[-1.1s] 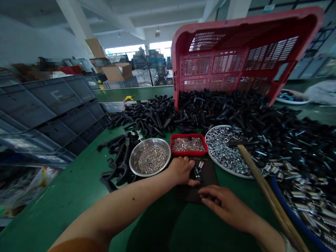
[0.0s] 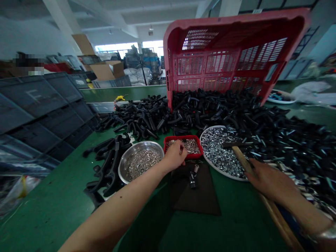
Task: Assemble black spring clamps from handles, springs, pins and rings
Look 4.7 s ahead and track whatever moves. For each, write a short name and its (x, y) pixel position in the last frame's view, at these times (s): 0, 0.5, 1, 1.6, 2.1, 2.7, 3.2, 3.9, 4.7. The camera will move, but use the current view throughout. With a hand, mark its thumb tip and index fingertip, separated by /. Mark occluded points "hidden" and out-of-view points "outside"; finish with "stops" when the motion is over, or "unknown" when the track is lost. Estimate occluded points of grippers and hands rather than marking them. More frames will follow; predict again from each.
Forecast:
black clamp handle with metal spring: (192, 175) (192, 175) (193, 175) (190, 178) (190, 176) (203, 179) (199, 183) (197, 175) (199, 182)
plain black clamp handle: hidden hidden hidden hidden hidden hidden (117, 156) (181, 165) (185, 176)
wooden-handled hammer: (256, 182) (268, 185) (267, 190) (227, 194) (228, 194) (257, 189) stops
left hand: (185, 149)/(185, 148) (192, 167)/(194, 168) (194, 167)/(194, 169) (198, 197)/(187, 170) (198, 196)/(183, 172) (214, 197)/(196, 173) (108, 181)/(121, 175) (188, 158)/(191, 166) (189, 168)/(194, 174)
right hand: (247, 171)/(248, 162) (255, 171)/(251, 160) (257, 191)/(259, 172) (234, 205)/(221, 182) (234, 203)/(219, 182) (203, 171)/(198, 171) (196, 172)/(196, 171) (196, 177)/(195, 174) (195, 179)/(196, 182)

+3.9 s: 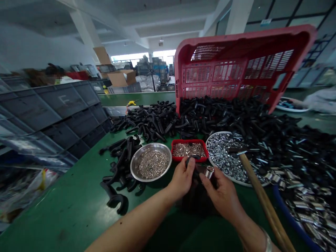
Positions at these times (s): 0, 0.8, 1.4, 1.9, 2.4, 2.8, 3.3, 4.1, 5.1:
black clamp handle with metal spring: (203, 175) (204, 182) (201, 184) (200, 189) (200, 181) stops
plain black clamp handle: (188, 165) (192, 174) (196, 180) (195, 183) (195, 172) stops
left hand: (195, 158)/(198, 166) (196, 167)/(201, 174) (196, 168)/(197, 181) (197, 169)/(198, 180) (211, 199)/(193, 164) (207, 200)/(198, 165) (191, 153)/(190, 151) (191, 168)/(193, 167) (197, 168)/(193, 167)
right hand: (202, 175)/(202, 173) (201, 178)/(202, 181) (199, 179)/(197, 185) (196, 181)/(194, 186) (202, 171)/(198, 179) (195, 149)/(196, 147) (198, 147)/(196, 147) (210, 172)/(209, 174) (211, 168)/(209, 171)

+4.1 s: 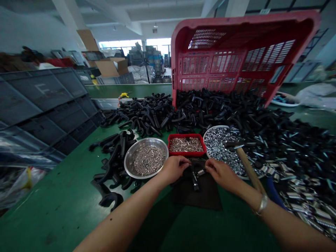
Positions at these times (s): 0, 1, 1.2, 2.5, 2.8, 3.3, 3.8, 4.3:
wooden-handled hammer: (254, 178) (254, 178) (254, 178) (254, 178) (254, 178) (266, 186) (243, 204) (263, 182)
left hand: (188, 163)/(190, 163) (194, 163)/(190, 163) (194, 163)/(189, 162) (204, 200)/(194, 168) (202, 196)/(193, 168) (204, 196)/(201, 160) (204, 195)/(200, 161) (198, 193)/(193, 169)
right hand: (207, 167)/(207, 169) (208, 163)/(206, 165) (208, 165)/(207, 168) (213, 177)/(204, 169) (214, 177)/(206, 167) (252, 178)/(248, 171) (255, 226)/(243, 200) (246, 180)/(239, 167)

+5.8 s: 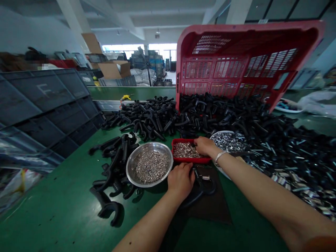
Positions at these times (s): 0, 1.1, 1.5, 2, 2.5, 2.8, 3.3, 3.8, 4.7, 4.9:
plain black clamp handle: (194, 169) (194, 171) (194, 173) (194, 173) (194, 173) (195, 173) (198, 176) stops
small blue-handled tool: hidden (186, 137) (225, 175) (218, 169) (216, 167) (222, 161) (189, 144) (184, 148) stops
left hand: (193, 171)/(192, 164) (192, 171)/(192, 164) (192, 171)/(192, 164) (192, 171)/(191, 164) (192, 170)/(191, 164) (193, 171)/(193, 162) (162, 170)/(162, 169) (154, 157)/(153, 157) (195, 174)/(196, 173) (194, 174)/(195, 173)
right hand: (193, 146)/(193, 143) (190, 146)/(189, 145) (207, 176)/(208, 176) (202, 176)/(203, 175) (201, 172)/(204, 173) (206, 167)/(208, 167) (191, 149)/(194, 149) (159, 161)/(161, 160) (214, 175)/(211, 175) (213, 175)/(210, 176)

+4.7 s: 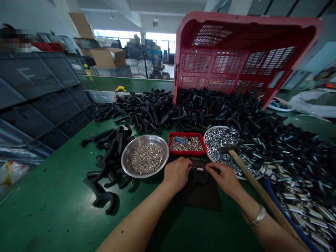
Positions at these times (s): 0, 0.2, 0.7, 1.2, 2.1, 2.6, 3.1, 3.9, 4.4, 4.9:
black clamp handle with metal spring: (198, 177) (198, 177) (198, 177) (198, 177) (198, 177) (198, 177) (196, 178) (196, 178) (199, 183) (207, 182)
plain black clamp handle: (193, 167) (193, 167) (193, 167) (193, 167) (193, 167) (193, 167) (191, 168) (190, 169) (193, 171) (198, 172)
left hand: (190, 166)/(191, 165) (190, 166)/(191, 165) (190, 167)/(190, 165) (192, 167)/(194, 166) (201, 171)/(204, 166) (194, 168)/(193, 158) (188, 166)/(189, 158) (187, 166)/(189, 161) (191, 169)/(193, 157) (195, 174)/(201, 160)
right hand: (208, 167)/(206, 167) (207, 167)/(204, 168) (207, 167)/(205, 168) (203, 174)/(198, 172) (201, 170)/(200, 172) (209, 169)/(208, 170) (208, 169)/(207, 170) (208, 172)/(205, 171) (211, 180)/(206, 174) (215, 183)/(210, 174)

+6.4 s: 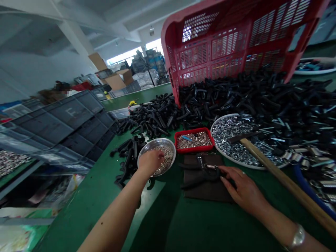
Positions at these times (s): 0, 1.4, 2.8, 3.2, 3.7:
black clamp handle with metal spring: (208, 176) (211, 169) (200, 174) (208, 174) (211, 174)
left hand: (166, 158)/(167, 156) (216, 178)/(210, 180) (193, 171)/(193, 166) (205, 182)/(206, 170) (203, 185)/(207, 171)
right hand: (224, 178)/(220, 168) (216, 179)/(212, 179) (209, 174)/(203, 173) (264, 178)/(265, 163) unknown

